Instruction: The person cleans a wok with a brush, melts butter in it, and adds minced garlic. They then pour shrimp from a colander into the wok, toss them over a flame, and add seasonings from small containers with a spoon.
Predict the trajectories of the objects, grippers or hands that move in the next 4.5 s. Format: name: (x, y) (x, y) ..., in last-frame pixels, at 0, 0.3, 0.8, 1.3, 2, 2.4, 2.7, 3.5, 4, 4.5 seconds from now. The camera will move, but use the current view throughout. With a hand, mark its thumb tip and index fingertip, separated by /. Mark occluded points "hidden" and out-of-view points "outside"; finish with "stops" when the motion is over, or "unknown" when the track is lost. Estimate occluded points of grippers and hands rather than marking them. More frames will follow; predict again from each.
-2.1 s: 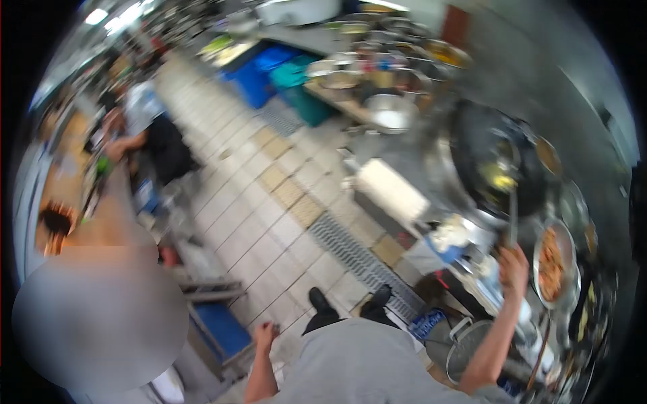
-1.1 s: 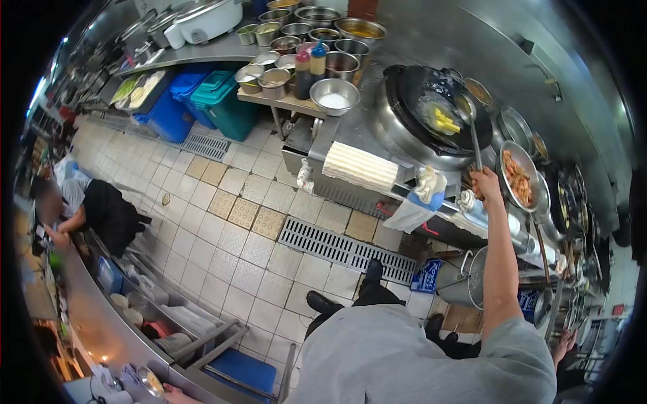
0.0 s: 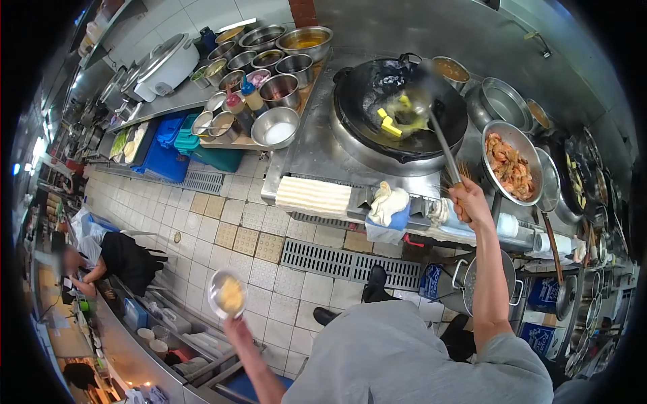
long-handled steel ladle: (439, 136) (451, 133) (442, 154) (440, 114) (433, 134) (435, 163) (438, 151) (439, 150) (451, 144) (458, 128)
small steel garlic bowl: (227, 295) (311, 200) (316, 191) stops
left hand: (233, 316)/(232, 313) (300, 222)/(296, 222) (310, 239)/(310, 240) (301, 318)/(301, 322) (286, 303)/(284, 301) (291, 304)/(290, 302) (309, 313)/(307, 310) (311, 327)/(309, 324) stops
right hand: (451, 190)/(451, 184) (466, 189)/(465, 176) (485, 227)/(485, 202) (440, 163)/(441, 156) (440, 195)/(445, 180) (460, 238)/(466, 215) (458, 210)/(461, 189) (458, 205)/(457, 190) (458, 198)/(458, 183) (461, 184)/(461, 170)

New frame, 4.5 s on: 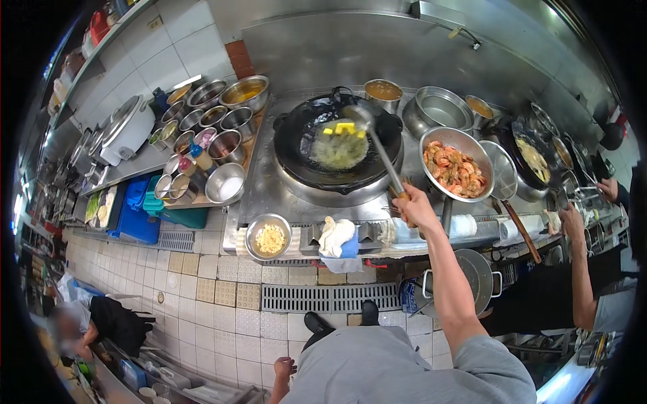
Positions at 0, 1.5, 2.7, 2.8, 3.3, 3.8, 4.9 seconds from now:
long-handled steel ladle: (380, 150) (384, 180) (388, 149) (393, 154) (374, 185) (370, 148) (380, 181)
right hand: (393, 202)/(393, 189) (418, 230)/(419, 208) (397, 198)/(396, 186) (402, 200)/(404, 185) (415, 240)/(414, 219) (376, 188)/(379, 177) (416, 242)/(416, 219)

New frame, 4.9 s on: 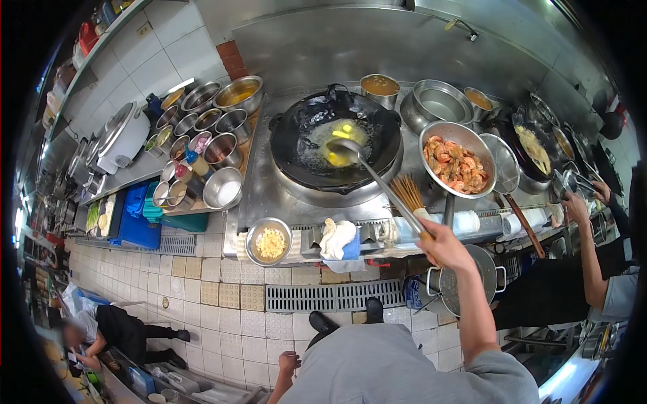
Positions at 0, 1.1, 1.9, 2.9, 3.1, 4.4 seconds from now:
long-handled steel ladle: (380, 183) (340, 169) (364, 181) (371, 154) (362, 171) (367, 160)
right hand: (419, 245)/(418, 221) (369, 210)/(367, 196) (400, 229)/(396, 215) (379, 192)/(380, 183) (392, 210)/(390, 201) (386, 208)/(386, 194)

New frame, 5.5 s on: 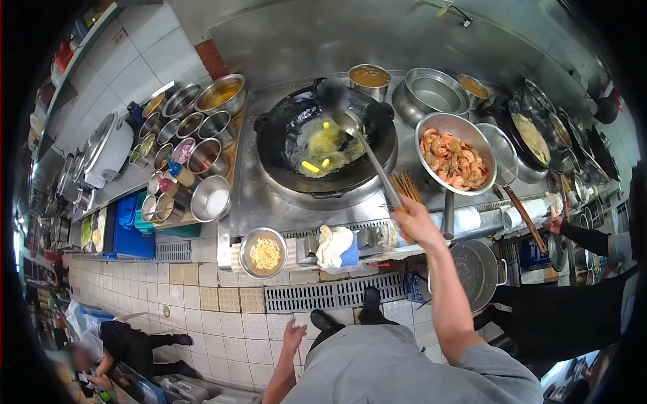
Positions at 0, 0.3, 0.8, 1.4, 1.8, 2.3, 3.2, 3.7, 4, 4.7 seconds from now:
long-handled steel ladle: (371, 158) (357, 177) (360, 173) (372, 171) (351, 173) (352, 175) (354, 179) (349, 176) (366, 159) (347, 174)
left hand: (306, 327)/(295, 319) (341, 286)/(324, 272) (335, 285)/(331, 278) (325, 241)/(320, 229) (343, 194)/(335, 200) stops
right hand: (392, 216)/(392, 195) (390, 230)/(387, 214) (401, 228)/(396, 213) (411, 229)/(409, 207) (371, 218)/(370, 215) (371, 222)/(367, 210) (372, 237)/(371, 217) (368, 232)/(366, 215) (373, 224)/(373, 201) (367, 226)/(365, 208)

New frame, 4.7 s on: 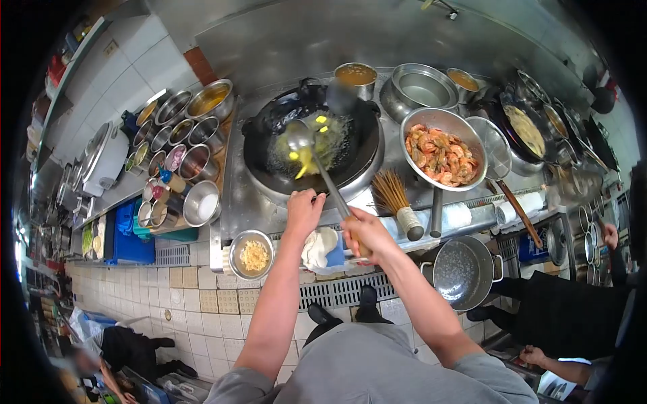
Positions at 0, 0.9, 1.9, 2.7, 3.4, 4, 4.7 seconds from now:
long-handled steel ladle: (323, 176) (340, 177) (343, 174) (345, 154) (331, 175) (323, 160) (339, 157)
right hand: (344, 227)/(344, 209) (351, 242)/(354, 225) (350, 237)/(353, 217) (354, 215)/(357, 198) (346, 232)/(347, 218) (344, 195)/(345, 187) (346, 217)/(350, 195)

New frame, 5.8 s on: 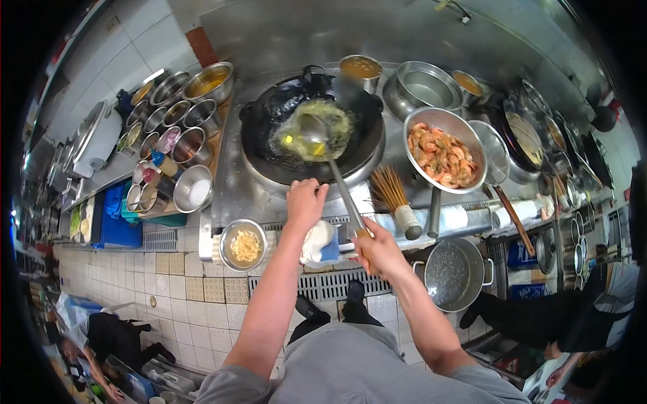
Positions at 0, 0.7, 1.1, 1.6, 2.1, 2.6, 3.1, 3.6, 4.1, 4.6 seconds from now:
long-handled steel ladle: (337, 174) (343, 152) (334, 156) (332, 155) (329, 147) (331, 159) (375, 167) (366, 171) (355, 158) (325, 189)
small steel garlic bowl: (244, 244) (244, 244) (244, 244) (243, 244) (244, 245) (242, 181) (285, 110) (290, 126) (230, 198) (200, 389)
left hand: (326, 187)/(317, 191) (324, 187)/(317, 191) (320, 188)/(316, 190) (229, 266)/(228, 268) (238, 266)/(237, 270) (233, 203)/(234, 204) (285, 127)/(280, 129) (295, 144)/(291, 147) (231, 218)/(230, 223) (214, 401)/(215, 403)
right hand: (354, 240)/(356, 218) (353, 213)/(356, 194) (348, 207)/(346, 196) (351, 206)/(350, 193) (349, 197)/(350, 185) (353, 228)/(364, 201) (395, 255)/(403, 227) (403, 252)/(403, 222) (377, 224)/(378, 196) (364, 235)/(364, 219)

